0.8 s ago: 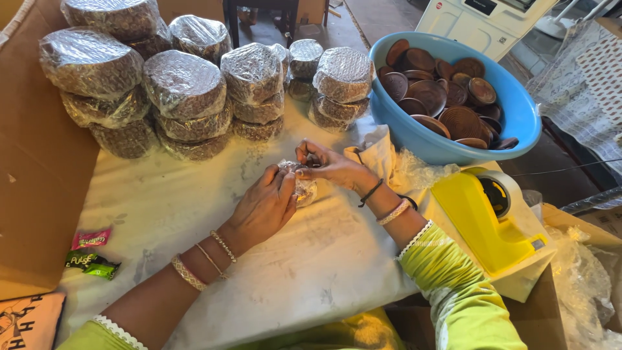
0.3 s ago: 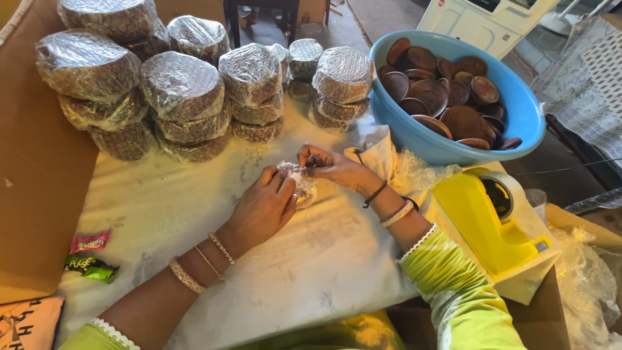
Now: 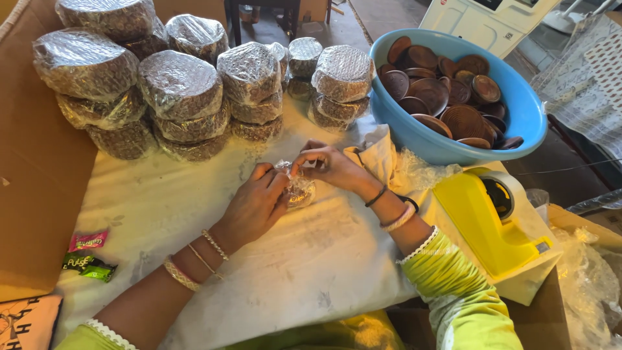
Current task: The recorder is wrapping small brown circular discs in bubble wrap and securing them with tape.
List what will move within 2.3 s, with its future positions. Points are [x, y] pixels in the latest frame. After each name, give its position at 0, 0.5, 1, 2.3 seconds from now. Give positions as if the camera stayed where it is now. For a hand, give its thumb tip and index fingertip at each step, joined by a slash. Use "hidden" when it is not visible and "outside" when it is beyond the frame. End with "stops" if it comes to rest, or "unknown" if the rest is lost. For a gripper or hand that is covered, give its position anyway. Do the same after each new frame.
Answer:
small bubble-wrapped disc bundle: [296, 186] [292, 187] [288, 190] [283, 191]
left hand: [286, 201]/[285, 183] [281, 190]/[280, 179] [280, 180]/[282, 173] [273, 184]/[273, 177]
right hand: [298, 177]/[294, 175] [299, 175]/[292, 165] [286, 191]/[290, 172] [285, 184]/[286, 177]

